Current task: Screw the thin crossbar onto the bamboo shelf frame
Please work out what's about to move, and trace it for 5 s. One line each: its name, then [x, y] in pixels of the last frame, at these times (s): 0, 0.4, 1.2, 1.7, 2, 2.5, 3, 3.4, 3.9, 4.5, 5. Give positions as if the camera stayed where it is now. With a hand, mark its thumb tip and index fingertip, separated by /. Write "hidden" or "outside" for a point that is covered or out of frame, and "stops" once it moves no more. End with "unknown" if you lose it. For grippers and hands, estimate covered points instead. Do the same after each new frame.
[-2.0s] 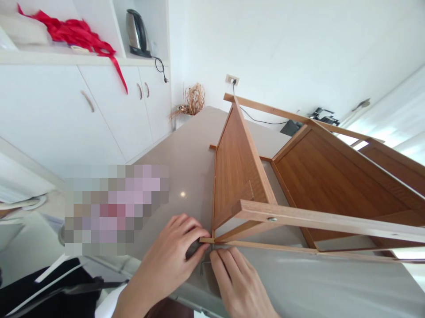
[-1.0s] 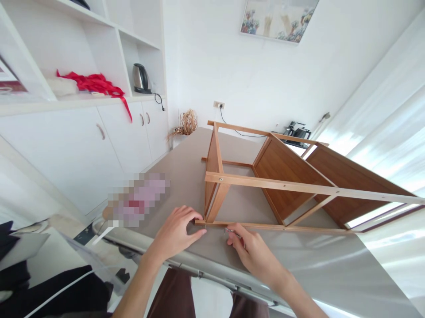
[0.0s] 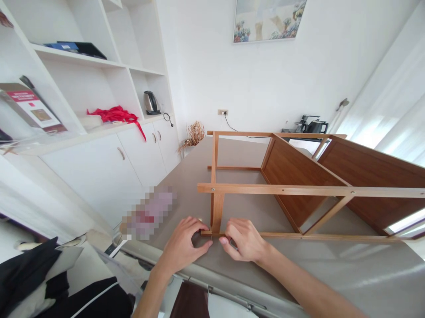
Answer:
small metal hex key: [225, 237] [230, 258] [226, 266] [227, 265] [226, 264] [226, 263] [226, 258] [227, 258] [242, 223] [217, 237] [214, 239]
left hand: [209, 240]/[208, 235] [207, 239]/[208, 234] [207, 240]/[209, 233] [205, 239]/[208, 233] [207, 239]/[208, 233] [212, 240]/[208, 233] [217, 241]/[207, 234] [216, 238]/[208, 235] [216, 240]/[205, 234] [217, 242]/[206, 236] [206, 229]/[207, 237]
right hand: [225, 236]/[229, 241] [222, 241]/[223, 247] [223, 251]/[219, 248] [224, 253]/[215, 244] [224, 252]/[217, 246] [225, 252]/[216, 244] [226, 248]/[216, 245] [227, 248]/[216, 244] [243, 225]/[240, 222] [221, 239]/[223, 244] [217, 241]/[223, 246]

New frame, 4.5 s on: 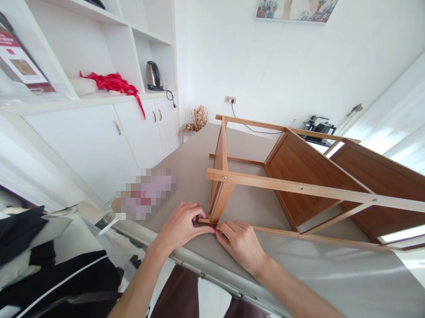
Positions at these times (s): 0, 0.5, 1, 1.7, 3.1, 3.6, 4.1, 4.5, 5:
left hand: [215, 231]/[203, 224] [205, 218]/[205, 226] [202, 224]/[205, 221] [204, 229]/[205, 222] [203, 229]/[211, 230] stops
right hand: [219, 229]/[220, 234] [214, 230]/[220, 236] [213, 230]/[221, 236] [218, 238]/[219, 244] [215, 239]/[213, 241] stops

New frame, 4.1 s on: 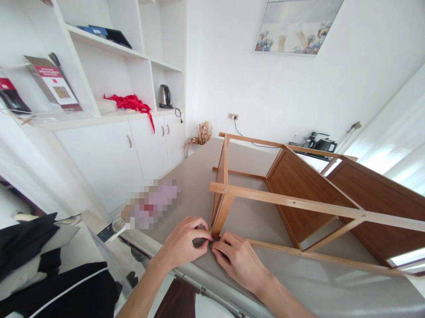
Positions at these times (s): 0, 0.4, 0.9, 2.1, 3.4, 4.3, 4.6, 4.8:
left hand: [204, 239]/[212, 242] [204, 240]/[213, 241] [206, 240]/[213, 242] [206, 240]/[209, 239] [206, 239]/[211, 240] [204, 241]/[206, 232] stops

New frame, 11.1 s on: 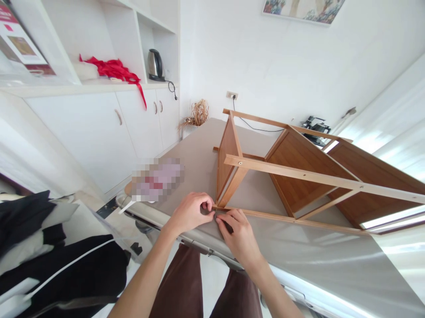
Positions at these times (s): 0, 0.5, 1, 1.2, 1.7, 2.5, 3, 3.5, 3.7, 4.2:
left hand: [212, 212]/[208, 212] [213, 212]/[208, 212] [212, 212]/[208, 211] [212, 212]/[207, 211] [212, 212]/[208, 211] [210, 210]/[218, 189] [211, 211]/[214, 196] stops

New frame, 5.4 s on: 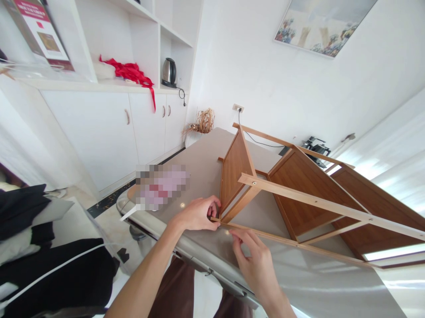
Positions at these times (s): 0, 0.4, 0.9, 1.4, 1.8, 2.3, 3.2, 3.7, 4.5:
small metal hex key: [230, 232] [226, 242] [222, 231] [219, 229] [219, 230] [221, 231] [220, 231] [220, 229] [222, 228]
right hand: [239, 240]/[230, 235] [237, 238]/[229, 235] [226, 234]/[223, 237] [223, 233]/[220, 238] [224, 234]/[220, 237] [225, 236]/[219, 236] [225, 238]/[216, 235] [224, 234]/[220, 234] [229, 232]/[222, 241]

